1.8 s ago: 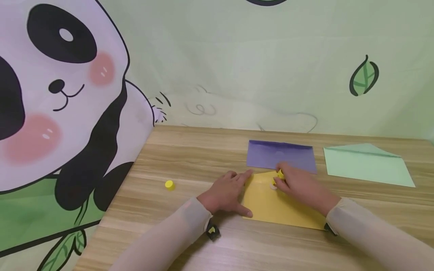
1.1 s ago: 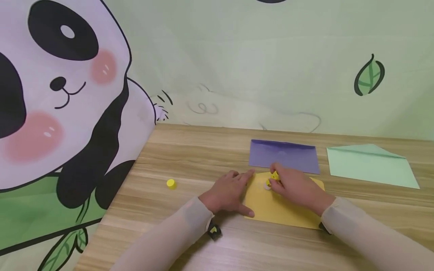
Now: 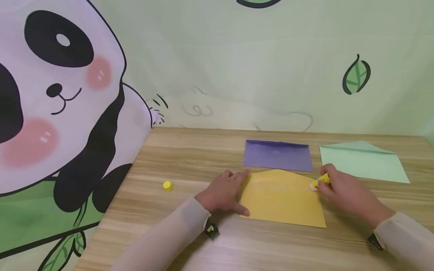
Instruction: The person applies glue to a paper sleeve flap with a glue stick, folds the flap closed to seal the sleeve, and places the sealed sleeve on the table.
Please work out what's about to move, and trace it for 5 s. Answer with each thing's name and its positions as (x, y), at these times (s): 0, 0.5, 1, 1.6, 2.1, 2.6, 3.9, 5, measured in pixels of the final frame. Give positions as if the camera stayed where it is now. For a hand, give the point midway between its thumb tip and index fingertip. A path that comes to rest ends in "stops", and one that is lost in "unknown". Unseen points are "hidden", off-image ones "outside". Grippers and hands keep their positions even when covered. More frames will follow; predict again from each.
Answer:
yellow glue stick: (323, 181) (324, 178) (325, 175) (330, 174) (333, 175) (334, 173) (331, 174) (328, 170)
left hand: (245, 187) (245, 187) (245, 187) (246, 189) (246, 193) (245, 194) (260, 198) (271, 198)
right hand: (309, 175) (317, 174) (318, 171) (323, 171) (328, 167) (329, 167) (325, 167) (322, 164)

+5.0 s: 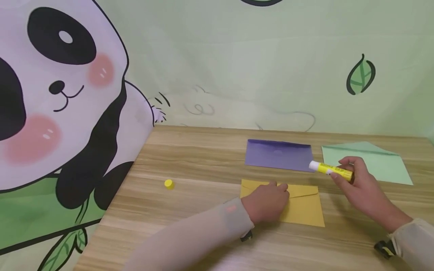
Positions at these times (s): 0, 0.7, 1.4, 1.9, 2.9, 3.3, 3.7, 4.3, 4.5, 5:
yellow paper envelope: (282, 202) (282, 203) (283, 203) (283, 203) (284, 203) (277, 202) (259, 203) (238, 197) (234, 197) (216, 183)
yellow glue stick: (331, 171) (335, 171) (339, 171) (340, 172) (343, 167) (337, 169) (342, 173) stops
left hand: (272, 198) (286, 199) (293, 194) (298, 194) (269, 195) (253, 202) (239, 197) (227, 189) (226, 187) (214, 177)
right hand: (325, 164) (328, 165) (333, 165) (334, 167) (335, 164) (331, 164) (334, 167) stops

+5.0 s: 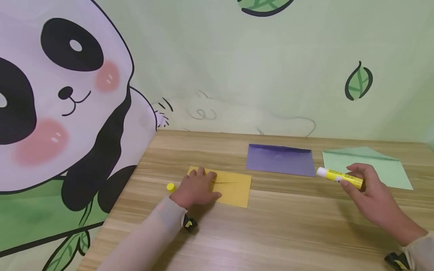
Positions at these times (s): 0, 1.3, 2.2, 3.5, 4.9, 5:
yellow paper envelope: (218, 187) (207, 168) (211, 157) stops
purple paper envelope: (280, 160) (280, 160) (280, 160) (280, 160) (284, 189) (285, 191)
left hand: (216, 181) (211, 169) (215, 157) (250, 169) (250, 198) (251, 201)

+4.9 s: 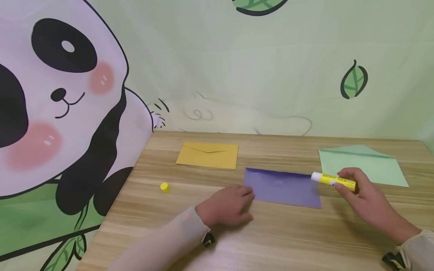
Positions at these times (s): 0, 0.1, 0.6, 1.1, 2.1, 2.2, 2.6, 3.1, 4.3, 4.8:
purple paper envelope: (281, 188) (282, 191) (285, 205) stops
yellow glue stick: (334, 181) (333, 181) (334, 182) (332, 182) (329, 181) (330, 182) (328, 181) (324, 181) (275, 179) (263, 180)
left hand: (248, 198) (249, 201) (250, 217) (247, 199) (248, 199) (248, 198) (248, 197) (247, 196) stops
right hand: (325, 175) (325, 175) (325, 176) (323, 176) (321, 176) (321, 176) (319, 176) (315, 176) (265, 175) (253, 176)

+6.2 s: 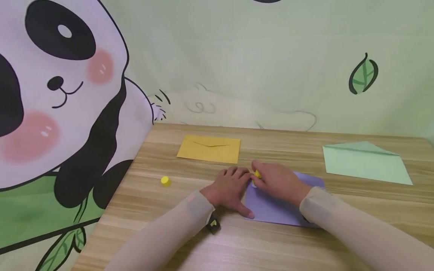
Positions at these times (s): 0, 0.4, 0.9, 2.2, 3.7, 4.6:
yellow glue stick: (257, 175) (272, 176) (296, 179) (317, 180) (269, 179) (322, 184)
right hand: (249, 173) (262, 173) (284, 176) (301, 176) (260, 176) (308, 180)

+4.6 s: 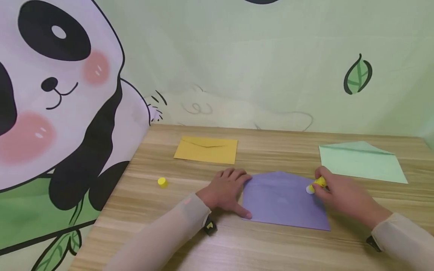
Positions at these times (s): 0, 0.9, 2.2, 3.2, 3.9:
yellow glue stick: (318, 184) (327, 185) (331, 180) (328, 179) (327, 178)
right hand: (305, 180) (311, 180) (319, 178) (317, 176) (314, 176)

